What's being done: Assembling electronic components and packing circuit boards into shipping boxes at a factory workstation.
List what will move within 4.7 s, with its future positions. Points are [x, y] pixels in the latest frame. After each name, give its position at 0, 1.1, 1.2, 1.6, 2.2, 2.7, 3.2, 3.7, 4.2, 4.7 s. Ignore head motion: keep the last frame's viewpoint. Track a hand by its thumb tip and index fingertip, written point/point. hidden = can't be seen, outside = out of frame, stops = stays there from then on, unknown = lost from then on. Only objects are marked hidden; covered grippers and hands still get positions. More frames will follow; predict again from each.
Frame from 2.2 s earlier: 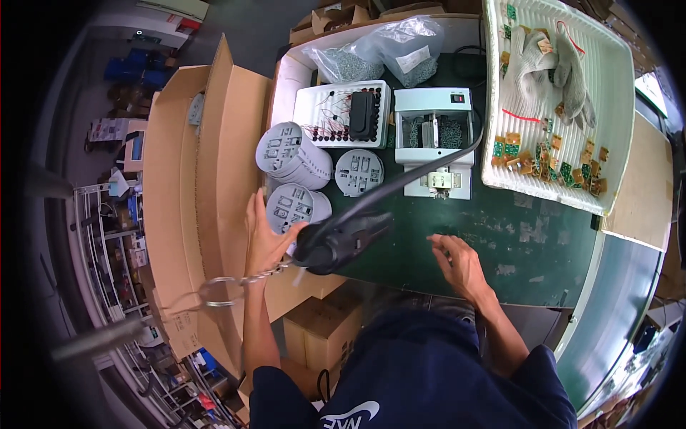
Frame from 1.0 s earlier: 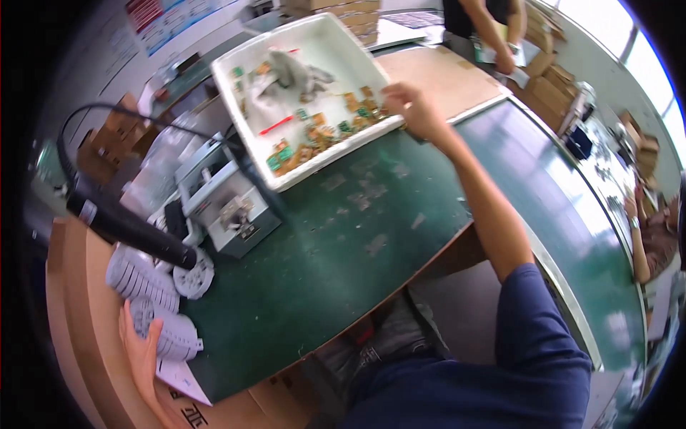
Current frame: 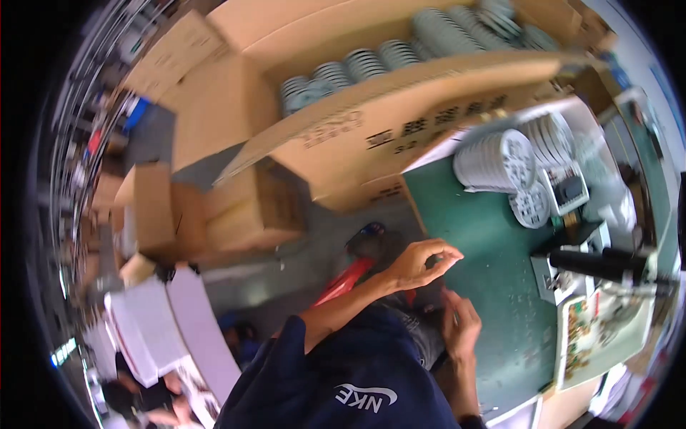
bundle of green circuit boards: hidden hidden hidden hidden [171, 224] [171, 224] [171, 224] [172, 225] [178, 221] [178, 208]
clear plastic sheet: hidden hidden hidden [164, 214] [164, 214] [179, 220] [162, 218] [162, 209] stops
left hand: [452, 253]/[458, 245] [269, 280]/[271, 278] [270, 280]/[273, 279] [240, 264]/[245, 258] [205, 241]/[216, 236] [222, 254]/[240, 254] [218, 249]/[238, 249] [230, 250]/[247, 248] [235, 247]/[251, 246] [234, 241]/[253, 241]
right hand: [450, 303]/[448, 294] [178, 228]/[181, 226] [170, 226]/[172, 225] [154, 193]/[154, 192] [166, 200]/[166, 199] [181, 206]/[184, 197] [152, 209]/[154, 200] [179, 224]/[183, 216] [187, 228]/[182, 225] [193, 216]/[180, 210]

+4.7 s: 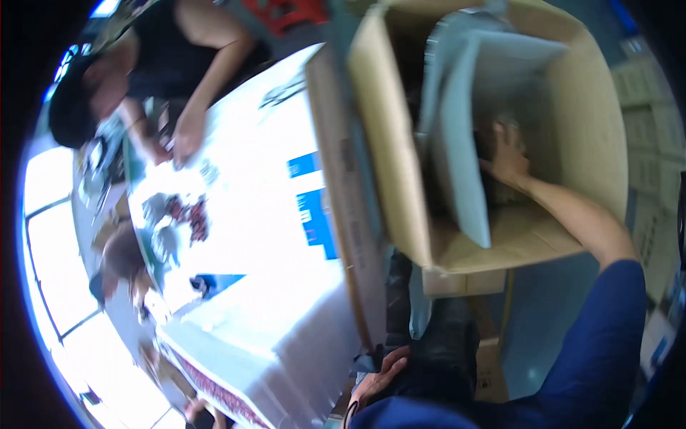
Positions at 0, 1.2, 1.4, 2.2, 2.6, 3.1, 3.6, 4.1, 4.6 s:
bundle of green circuit boards: [502, 172] [505, 158] [527, 145] [513, 364] [461, 345] [460, 354] [461, 345] stops
bundle of green circuit boards: hidden hidden hidden [496, 206] [496, 206] [496, 206] [475, 160] [466, 160] [474, 166]
left hand: [403, 361]/[403, 350] [401, 360]/[404, 347] [419, 361]/[420, 338] [437, 371]/[458, 314] [396, 360]/[425, 340] [421, 364]/[444, 339] [428, 357]/[452, 333] [427, 353]/[446, 331] [426, 356]/[444, 337]
right hand: [480, 161]/[496, 123] [489, 149]/[516, 112] [515, 131]/[545, 101] [527, 394]/[577, 283] [621, 295]/[595, 217] [414, 171]/[418, 137] [422, 163]/[439, 130] [439, 169]/[478, 134] [428, 166]/[467, 128]

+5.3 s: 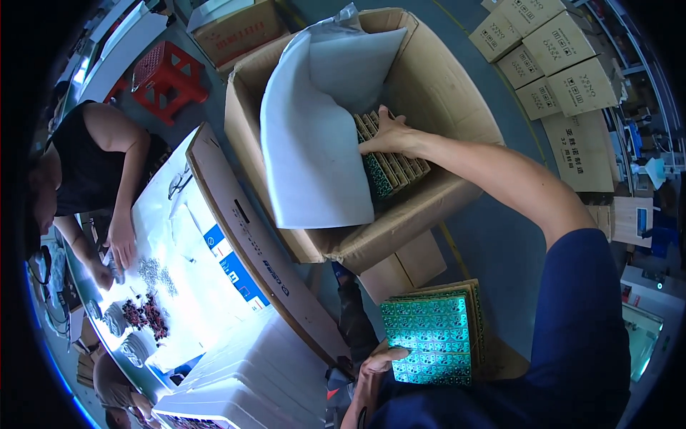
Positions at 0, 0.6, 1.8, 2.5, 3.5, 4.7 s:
bundle of green circuit boards: [431, 335] [431, 337] [419, 384] [467, 379] outside outside
bundle of green circuit boards: [390, 156] [434, 98] [587, 244] [617, 404] outside outside
white foam sheet: [319, 139] [289, 42] [419, 163] [419, 163] hidden hidden
left hand: [401, 354]/[416, 329] [396, 356]/[414, 333] [364, 382]/[402, 354] [439, 366]/[483, 354] outside outside
right hand: [357, 155]/[384, 107] [414, 76]/[420, 36] [602, 267]/[595, 245] unknown

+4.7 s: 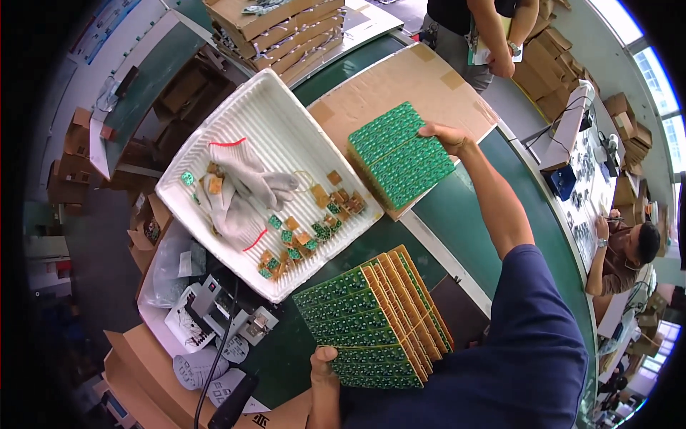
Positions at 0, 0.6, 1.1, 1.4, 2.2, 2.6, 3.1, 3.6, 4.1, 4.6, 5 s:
bundle of green circuit boards: [370, 320] [401, 212] [473, 105] [462, 102] [450, 106] stops
bundle of green circuit boards: [400, 157] [396, 125] [396, 125] [396, 125] [396, 125] [380, 147] [376, 151] [381, 159] [412, 198] [369, 244] [363, 276]
yellow rubber band: [394, 149] [394, 146] [394, 141] [394, 141] [394, 141] [389, 149] [389, 153] [394, 163] [432, 188] [392, 202] [415, 247]
left hand: [326, 350]/[342, 318] [367, 252]/[377, 225] [477, 99]/[432, 96] [471, 106]/[428, 113] [417, 227]/[395, 217] [402, 192]/[388, 188] [401, 185]/[383, 176] [412, 195]/[395, 188] [423, 211]/[405, 175] [332, 251]/[358, 223] [323, 275]/[341, 235]
right hand: [416, 132]/[400, 132] [519, 151]/[461, 138] [506, 101]/[488, 104] [491, 100]/[476, 103] [430, 123]/[431, 107] [407, 129]/[412, 133] [410, 131]/[405, 145] [418, 137]/[410, 140] [483, 167]/[464, 157] [444, 238]/[436, 179] [436, 242]/[429, 217]

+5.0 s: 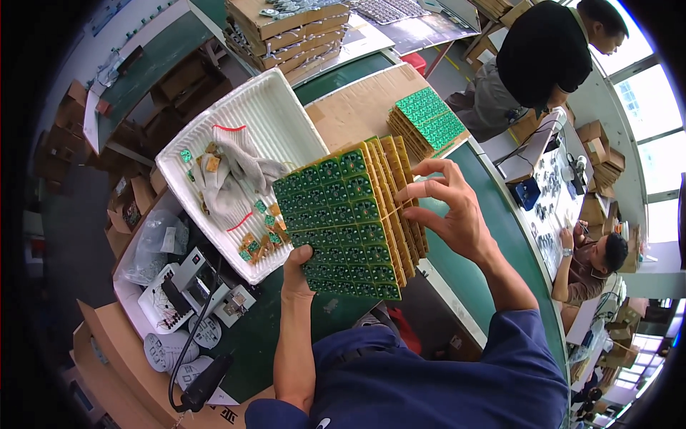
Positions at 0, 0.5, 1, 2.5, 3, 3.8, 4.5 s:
bundle of green circuit boards: [348, 220] [345, 234] [342, 252] [346, 286] [368, 214] [373, 150] [369, 158]
yellow rubber band: [388, 213] [375, 230] [363, 205] [259, 122] stops
left hand: [305, 247]/[322, 217] [299, 255]/[319, 227] [298, 269]/[318, 240] [298, 307]/[318, 273] [345, 237]/[352, 217] [372, 155]/[346, 154] [352, 283]/[350, 268]
right hand: [405, 216]/[400, 192] [418, 223]/[413, 220] [410, 155]/[401, 165] [254, 105]/[252, 94] [446, 165]/[414, 164] [392, 130]/[384, 141] [433, 242]/[422, 222]

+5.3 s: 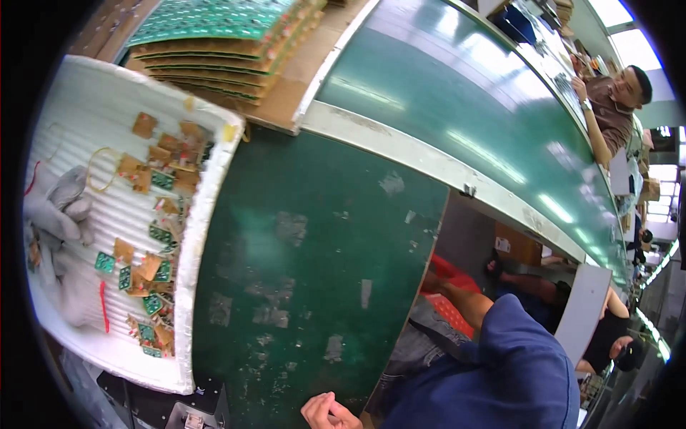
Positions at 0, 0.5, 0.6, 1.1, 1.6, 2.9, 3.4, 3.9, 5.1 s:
green circuit board panel: hidden hidden hidden hidden hidden outside outside [294, 392] [310, 367]
grey work glove: [56, 202] [56, 202] [56, 202] [56, 202] [56, 202] [56, 202] [56, 202] [54, 188] [263, 330]
left hand: [330, 399]/[327, 393] [326, 397]/[325, 391] [323, 394]/[321, 388] [325, 389]/[323, 384] [324, 389]/[321, 383] outside [146, 45]/[162, 5] [303, 419]/[281, 402] [301, 381]/[247, 375]
right hand: [403, 280]/[402, 277] [377, 271]/[372, 273] [370, 268]/[366, 271] [371, 277]/[372, 278] [414, 283]/[415, 273] outside unknown

